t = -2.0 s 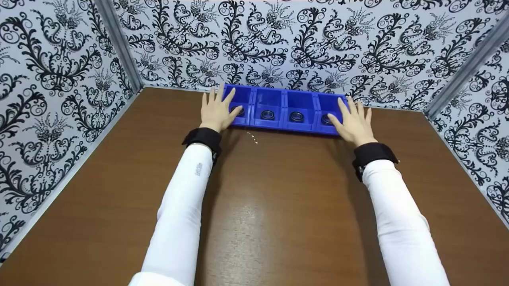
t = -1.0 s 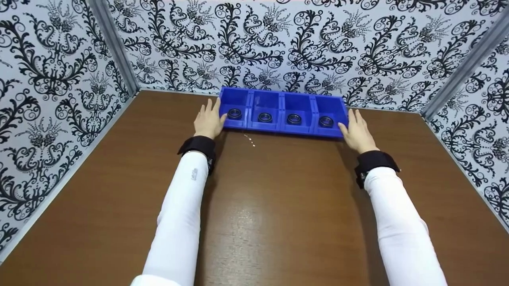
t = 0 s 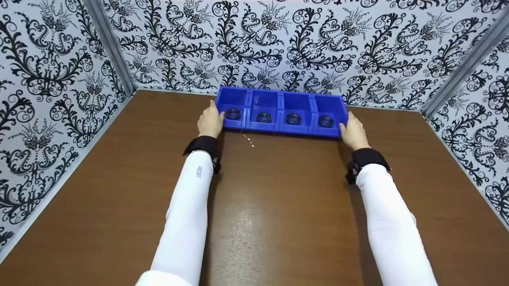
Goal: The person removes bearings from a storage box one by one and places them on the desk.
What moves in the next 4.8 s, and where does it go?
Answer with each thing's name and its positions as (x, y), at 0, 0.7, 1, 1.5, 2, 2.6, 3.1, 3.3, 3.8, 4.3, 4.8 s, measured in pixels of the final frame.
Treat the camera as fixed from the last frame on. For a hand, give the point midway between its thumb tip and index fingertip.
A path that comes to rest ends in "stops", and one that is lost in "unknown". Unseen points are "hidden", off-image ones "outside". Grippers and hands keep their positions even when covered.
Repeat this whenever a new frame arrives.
blue four-compartment storage box: (281, 112) (281, 112) (280, 112) (280, 113) (280, 115) (279, 119) (279, 123) (279, 125) (279, 130) (279, 136) (279, 141)
black and silver ring bearing: (325, 122) (325, 122) (325, 122) (325, 122) (326, 124) (326, 129) (327, 133) (327, 136) (329, 141) (330, 146) (331, 150)
left hand: (219, 107) (217, 111) (216, 111) (218, 112) (216, 114) (214, 118) (213, 122) (212, 124) (210, 130) (208, 136) (206, 142)
right hand: (347, 119) (348, 120) (348, 120) (349, 122) (349, 124) (349, 129) (351, 134) (351, 136) (353, 141) (355, 147) (356, 152)

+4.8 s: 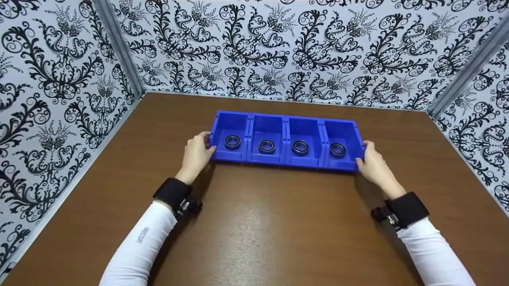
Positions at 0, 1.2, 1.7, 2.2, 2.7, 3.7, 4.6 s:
right hand: (362, 152) (363, 156) (364, 154) (358, 152) (348, 149) (337, 150) (335, 152)

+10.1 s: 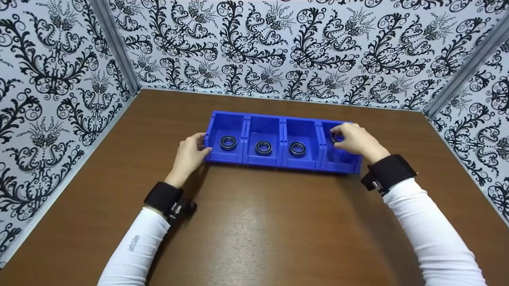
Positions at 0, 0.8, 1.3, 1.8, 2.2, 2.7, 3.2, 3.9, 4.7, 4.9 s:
black and silver ring bearing: (338, 137) (339, 135) (340, 135) (342, 137) (342, 138) (343, 142) (345, 147) (348, 156) (351, 167) (352, 170)
right hand: (334, 140) (334, 139) (336, 139) (336, 140) (337, 142) (338, 146) (340, 151) (341, 159) (344, 171) (344, 174)

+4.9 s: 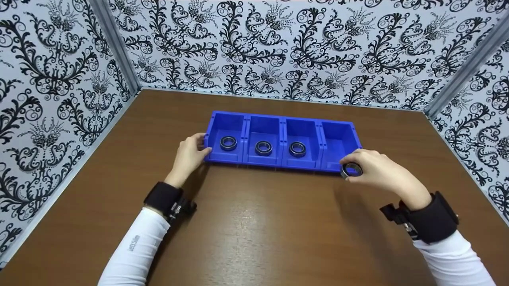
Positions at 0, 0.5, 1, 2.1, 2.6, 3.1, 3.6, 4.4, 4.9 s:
black and silver ring bearing: (352, 170) (352, 179) (352, 188) (351, 206) (348, 211) (347, 215) stops
right hand: (344, 174) (345, 184) (345, 195) (344, 213) (344, 219) (344, 221) stops

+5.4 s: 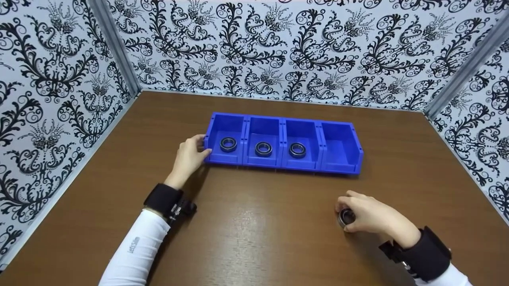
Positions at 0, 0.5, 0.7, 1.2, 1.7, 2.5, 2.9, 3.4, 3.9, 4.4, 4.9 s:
right hand: (344, 225) (342, 222) (342, 218) (339, 202) (333, 186) (328, 167) (324, 158) (318, 150) (310, 144) (302, 143) (299, 144)

